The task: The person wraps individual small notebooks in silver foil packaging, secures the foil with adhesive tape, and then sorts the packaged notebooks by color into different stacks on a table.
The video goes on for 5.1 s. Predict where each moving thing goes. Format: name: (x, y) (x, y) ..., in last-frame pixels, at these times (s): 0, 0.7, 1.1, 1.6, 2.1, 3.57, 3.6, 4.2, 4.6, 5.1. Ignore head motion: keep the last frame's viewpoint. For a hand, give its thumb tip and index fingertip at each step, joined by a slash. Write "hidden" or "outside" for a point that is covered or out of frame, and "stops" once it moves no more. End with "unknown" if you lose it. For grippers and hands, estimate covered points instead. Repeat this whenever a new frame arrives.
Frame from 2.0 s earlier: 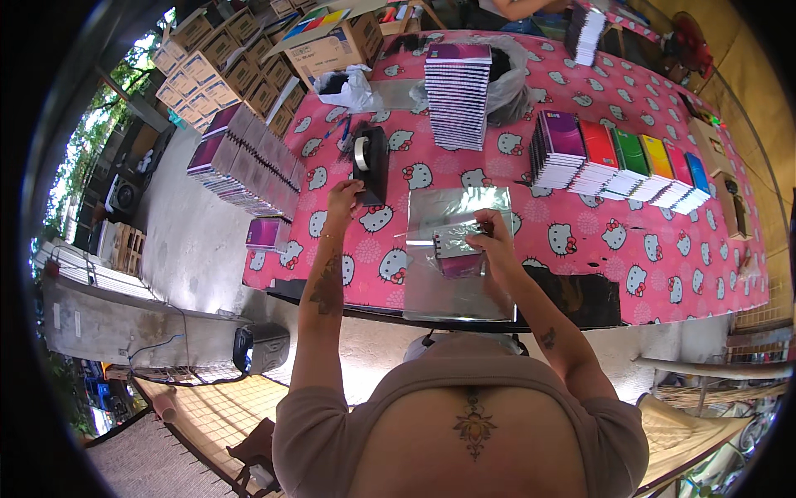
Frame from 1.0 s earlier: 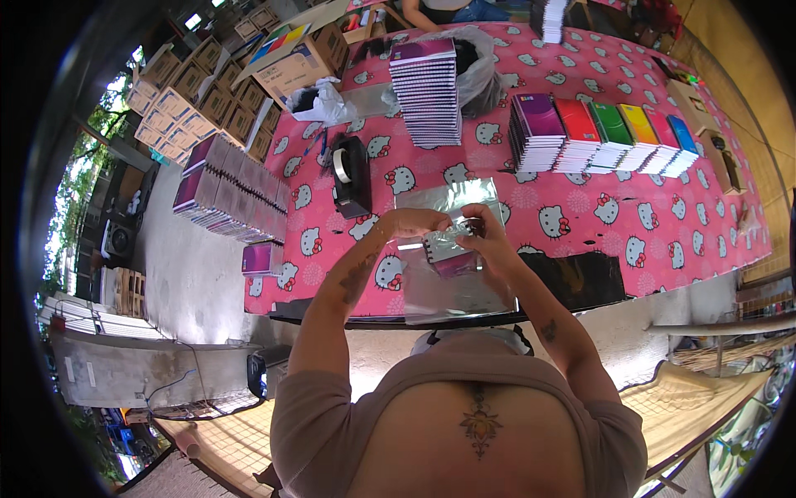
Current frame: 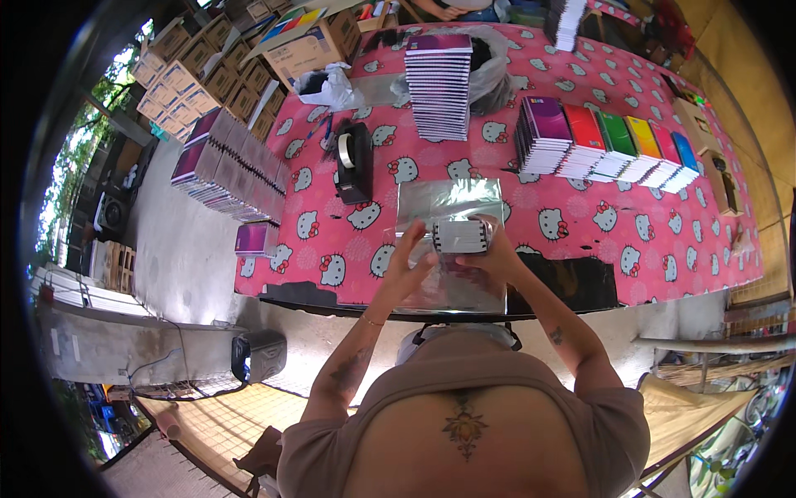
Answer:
purple notebook pack wrapped in clear film: (460, 240) (439, 244) (427, 247) (430, 246) (449, 257) (455, 258) (454, 258) (463, 242) (454, 251) (456, 248)
left hand: (435, 256)/(420, 223) (341, 183)/(340, 182) (342, 197)/(341, 196) (435, 225)/(446, 214) (464, 231)/(468, 229) (451, 254)/(456, 241) (451, 251)/(454, 240) (455, 224)/(449, 203) (344, 178)/(343, 179) (389, 190)/(385, 190)
right hand: (461, 254)/(472, 222) (446, 255)/(447, 238) (436, 253)/(440, 231) (434, 250)/(439, 228) (463, 277)/(461, 248) (469, 261)/(469, 231) (469, 260)/(470, 230) (476, 242)/(487, 219) (471, 241)/(480, 220) (472, 240)/(480, 220)

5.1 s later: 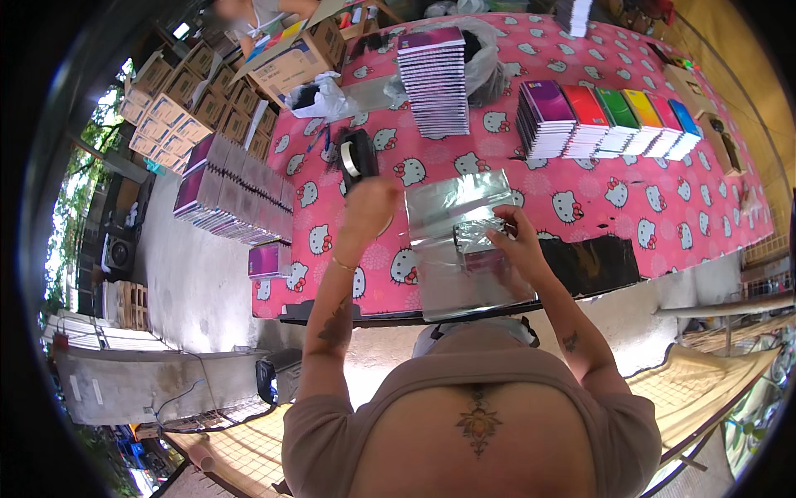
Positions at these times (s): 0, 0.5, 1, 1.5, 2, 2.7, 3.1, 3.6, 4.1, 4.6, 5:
purple notebook pack wrapped in clear film: (480, 244) (480, 239) (471, 240) (275, 258) (239, 260) (261, 254) stops
blue spiral notebook: (684, 117) (684, 117) (684, 117) (684, 117) (684, 117) (718, 119) (707, 196) (703, 215) stops
yellow spiral notebook: (642, 108) (642, 108) (642, 108) (642, 108) (642, 108) (689, 106) (728, 166) (752, 190) stops
pink spiral notebook: (664, 112) (664, 112) (664, 112) (664, 112) (664, 112) (664, 112) (664, 112) (674, 110) (668, 209) (705, 202) (705, 202)
green spiral notebook: (616, 107) (616, 107) (616, 107) (616, 107) (616, 107) (616, 107) (616, 107) (653, 105) (684, 219) (764, 193) (764, 193)
red spiral notebook: (585, 105) (585, 105) (585, 105) (585, 105) (585, 105) (585, 105) (585, 105) (585, 105) (585, 105) (595, 101) (614, 97)
left hand: (399, 194)/(395, 195) (474, 220)/(464, 224) (476, 253)/(453, 201) (275, 262)/(270, 266) (255, 268)/(238, 273) (658, 147)/(662, 120) (663, 163)/(661, 153) (624, 125)/(624, 109) (644, 201)/(630, 207) (588, 136)/(592, 110) (587, 118)/(590, 107)
right hand: (490, 233)/(495, 212) (490, 233)/(495, 212) (506, 225)/(507, 206) (522, 229)/(519, 225) (543, 229)/(542, 218) (681, 142)/(687, 121) (665, 209)/(665, 202) (663, 136)/(665, 118) (646, 223)/(645, 215) (620, 141)/(621, 118) (628, 172)/(624, 155)

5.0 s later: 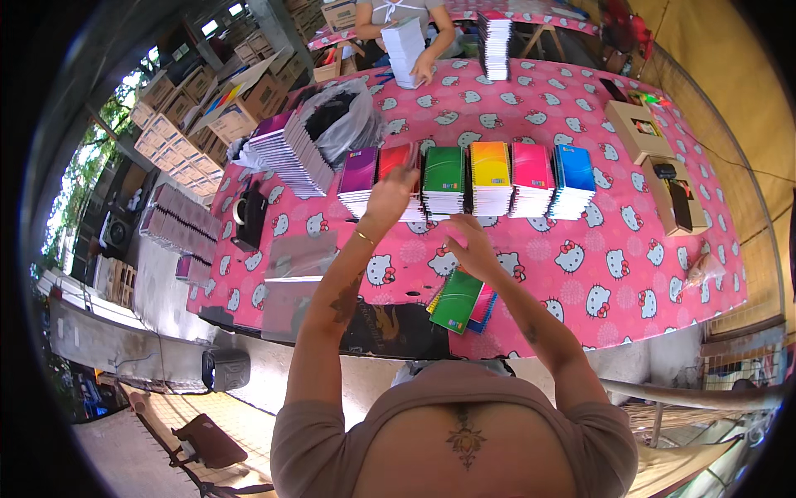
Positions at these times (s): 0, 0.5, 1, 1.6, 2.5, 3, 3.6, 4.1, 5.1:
red spiral notebook: (402, 162) (470, 290) (459, 299) (459, 299) (459, 299) hidden hidden hidden hidden
pink spiral notebook: (531, 164) (531, 164) (530, 168) (483, 310) (487, 319) hidden hidden hidden hidden
yellow spiral notebook: (490, 163) (490, 163) (490, 163) (478, 288) (485, 288) (466, 264) hidden hidden hidden
purple spiral notebook: (358, 171) (358, 171) (358, 171) (358, 171) (453, 309) (446, 295) hidden hidden hidden
bundle of multicolored spiral notebooks: hidden hidden hidden hidden hidden (449, 298) (370, 313) (375, 312) (376, 316)
left hand: (408, 183)/(410, 170) (471, 328)/(479, 305) (473, 184)/(480, 171) (435, 285)/(441, 267) (458, 288)/(474, 286) (431, 293)/(439, 282) (368, 326)/(369, 284) (379, 334)/(374, 292) (378, 344)/(378, 294)
right hand: (448, 240)/(446, 222) (506, 244)/(511, 224) (542, 196)/(540, 177) (506, 290)/(506, 274) (505, 291)/(495, 288) (454, 291)/(475, 282) (386, 334)/(421, 287) (362, 329)/(401, 288) (373, 328)/(393, 299)

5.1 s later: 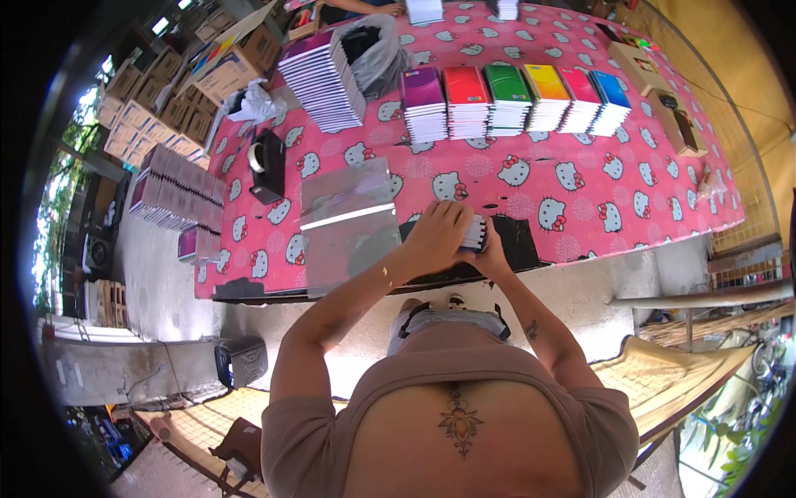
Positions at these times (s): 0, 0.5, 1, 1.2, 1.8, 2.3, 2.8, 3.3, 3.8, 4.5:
bundle of multicolored spiral notebooks: (465, 233) (361, 228) (351, 217) stops
left hand: (476, 262)/(471, 204) (349, 219)/(346, 229) (327, 205)/(326, 223) (320, 218)/(325, 229) (327, 274)/(328, 268) (316, 197)/(316, 197) (347, 182)/(347, 180) (348, 177)/(349, 173) stops
right hand: (453, 252)/(469, 217) (382, 223)/(387, 226) (375, 202)/(385, 221) (387, 213)/(390, 223) (384, 263)/(383, 253) (342, 256)/(337, 231) (347, 254)/(339, 231) stops

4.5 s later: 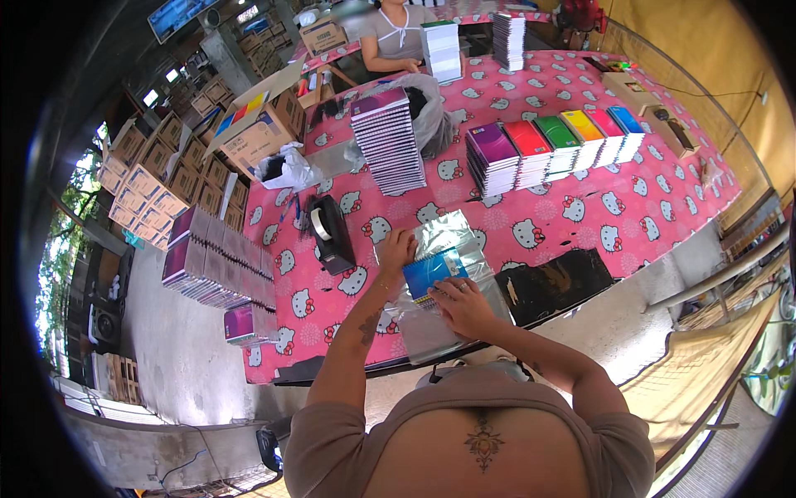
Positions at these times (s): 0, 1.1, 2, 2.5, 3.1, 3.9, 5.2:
left hand: (416, 240)/(412, 234) (426, 250)/(421, 251) (438, 288)/(435, 276) (421, 294)/(401, 279) (329, 248)/(327, 247) (433, 276)/(432, 285) (326, 256)/(322, 253)
right hand: (445, 311)/(432, 292) (440, 312)/(429, 291) (446, 301)/(439, 274) (457, 284)/(451, 270) (457, 288)/(452, 276) (452, 292)/(450, 281) (445, 270)/(435, 255)

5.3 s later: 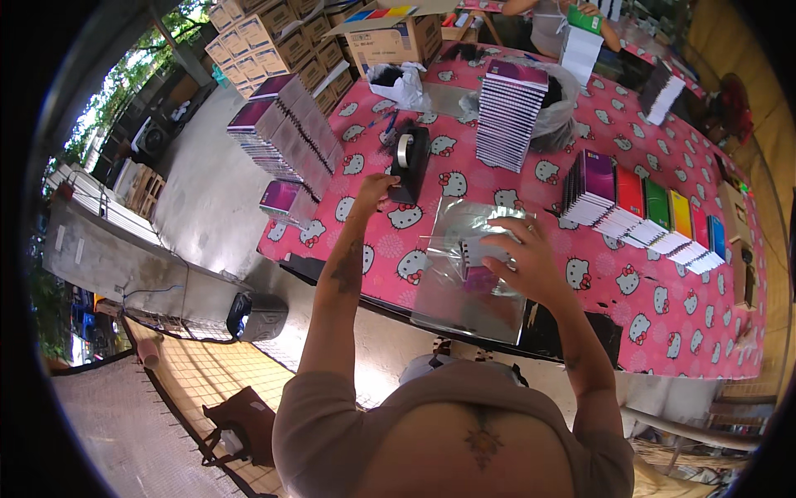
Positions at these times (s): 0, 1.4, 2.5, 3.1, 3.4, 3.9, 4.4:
left hand: (396, 179)/(395, 176) (485, 240)/(497, 224) (477, 258)/(478, 235) (447, 193)/(437, 182) (398, 175)/(399, 178) (413, 204)/(414, 202) (478, 238)/(476, 238)
right hand: (490, 261)/(489, 243) (492, 285)/(487, 259) (491, 258)/(490, 239) (498, 249)/(503, 231) (496, 248)/(497, 231) (488, 245)/(490, 229) (492, 245)/(496, 226)

